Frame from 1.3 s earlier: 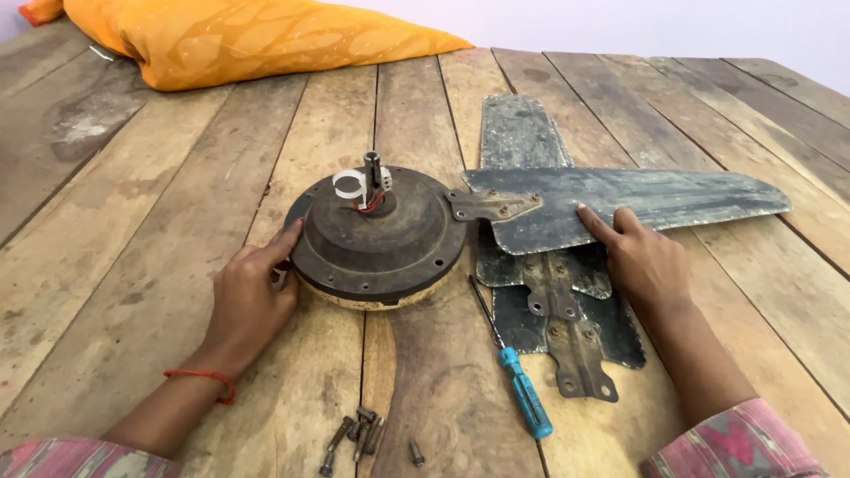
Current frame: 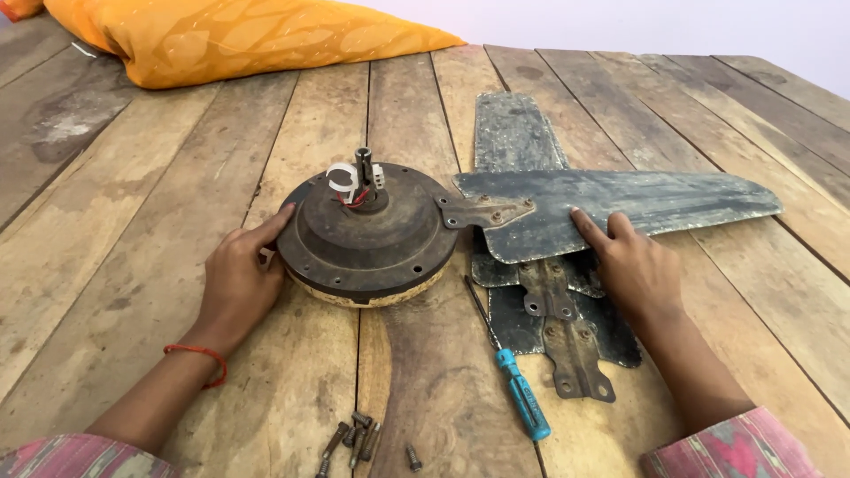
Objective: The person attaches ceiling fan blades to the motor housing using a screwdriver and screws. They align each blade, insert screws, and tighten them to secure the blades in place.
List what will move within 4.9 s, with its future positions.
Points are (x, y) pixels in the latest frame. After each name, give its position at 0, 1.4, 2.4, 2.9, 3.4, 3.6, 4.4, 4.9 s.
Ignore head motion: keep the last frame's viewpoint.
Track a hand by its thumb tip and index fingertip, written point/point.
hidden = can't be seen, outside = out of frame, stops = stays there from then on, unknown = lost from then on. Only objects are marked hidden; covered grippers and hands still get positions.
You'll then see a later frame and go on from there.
small dark metal screw: hidden hidden hidden hidden (474, 168) (471, 150) (461, 190) (453, 208)
left hand: (284, 254)/(293, 206) (279, 254)/(292, 208) (266, 247)/(248, 192) (268, 201)/(256, 159) (465, 178)/(469, 149) (467, 159)/(465, 138) (448, 198)/(443, 189) (447, 291)/(442, 193)
right hand: (614, 247)/(575, 210) (611, 248)/(577, 212) (623, 251)/(611, 198) (587, 236)/(596, 217) (485, 187)/(488, 176) (467, 170)/(481, 156) (470, 199)/(466, 187) (462, 210)/(460, 200)

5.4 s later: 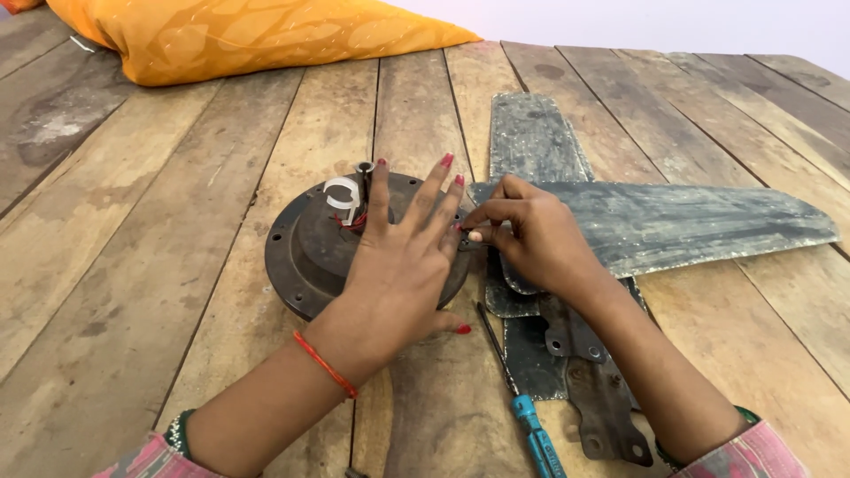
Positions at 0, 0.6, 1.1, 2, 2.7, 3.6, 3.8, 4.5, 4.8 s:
left hand: (454, 334)/(447, 225) (440, 333)/(438, 232) (432, 361)/(456, 231) (423, 353)/(459, 199) (431, 348)/(462, 200) stops
right hand: (474, 236)/(468, 222) (473, 242)/(472, 231) (476, 240)/(472, 231) (467, 235)/(480, 235) (473, 233)/(471, 223) (475, 231)/(477, 214) (476, 236)/(477, 220) (470, 230)/(477, 214) (475, 235)/(468, 213)

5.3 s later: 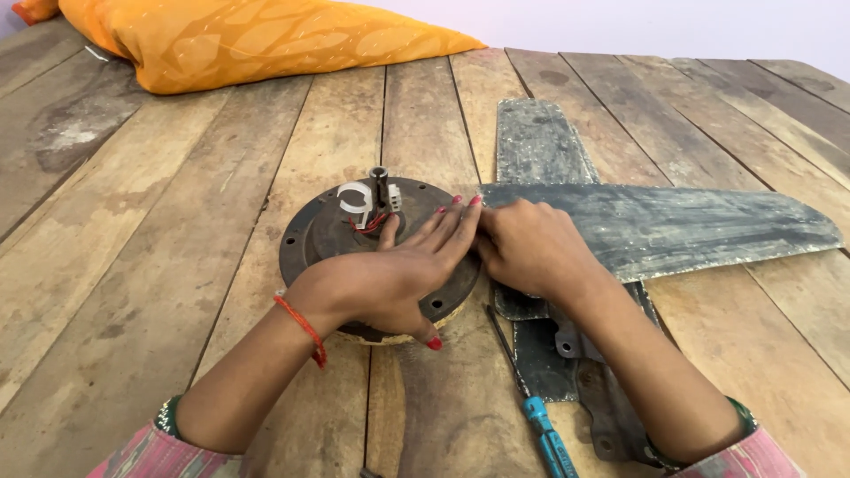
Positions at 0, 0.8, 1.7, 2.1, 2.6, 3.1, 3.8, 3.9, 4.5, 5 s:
left hand: (435, 350)/(473, 204) (437, 347)/(472, 203) (436, 349)/(473, 207) (438, 351)/(474, 207) (434, 348)/(473, 204) (448, 343)/(478, 209) (436, 334)/(453, 241) (437, 330)/(452, 243) (446, 321)/(448, 242) (448, 324)/(447, 242)
right hand: (477, 241)/(484, 230) (481, 240)/(483, 223) (488, 237)/(488, 209) (476, 240)/(475, 216) (485, 236)/(487, 225) (505, 264)/(511, 241) (563, 293)/(544, 231) (567, 288)/(538, 237) (584, 277)/(536, 237) (588, 276)/(534, 237)

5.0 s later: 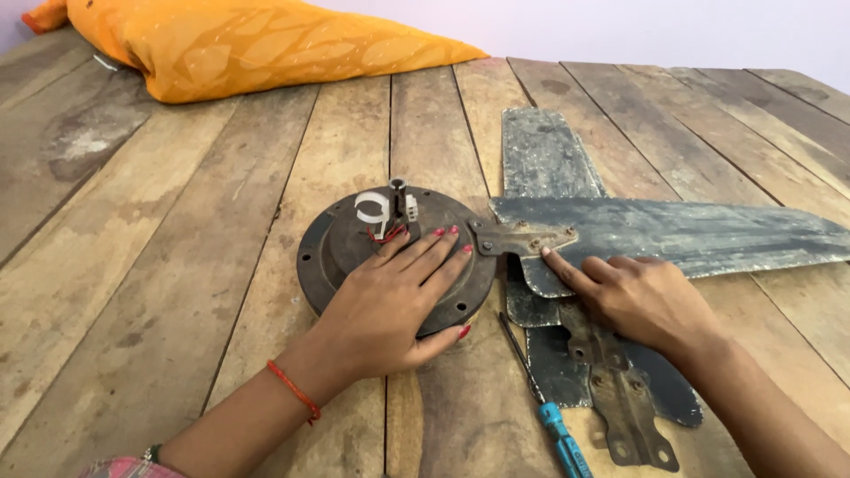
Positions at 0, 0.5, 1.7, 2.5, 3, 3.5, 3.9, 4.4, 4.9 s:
right hand: (597, 282)/(543, 244) (582, 291)/(545, 247) (478, 218)/(476, 207) (483, 218)/(476, 210) (487, 217)/(483, 210) (480, 211)/(481, 209) (465, 212)/(486, 216) (462, 206)/(492, 221) (476, 216)/(481, 211)

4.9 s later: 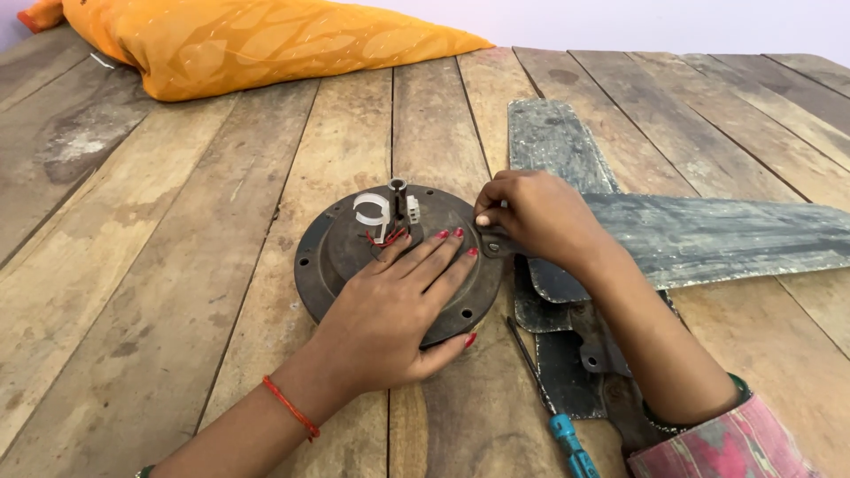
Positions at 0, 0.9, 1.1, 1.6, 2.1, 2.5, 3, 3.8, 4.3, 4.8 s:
right hand: (482, 217)/(487, 212) (463, 211)/(488, 216) (460, 206)/(487, 219) (488, 217)/(487, 213) (473, 214)/(493, 218) (464, 210)/(487, 223) (480, 216)/(486, 211) (474, 211)/(484, 206) (472, 214)/(491, 214) (487, 213)/(492, 211)

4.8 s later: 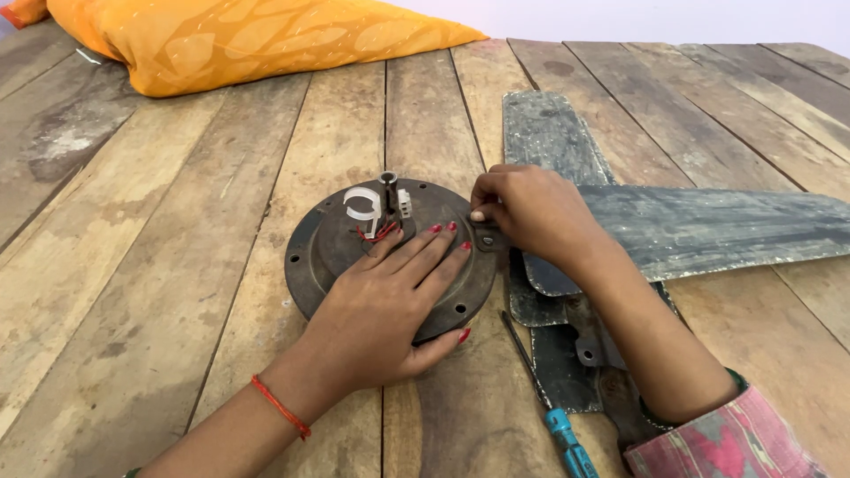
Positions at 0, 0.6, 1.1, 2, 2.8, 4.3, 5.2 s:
right hand: (480, 209)/(486, 206) (460, 207)/(485, 211) (461, 207)/(483, 207) (462, 211)/(484, 209) (462, 205)/(484, 209) (464, 204)/(483, 211) (464, 198)/(483, 212)

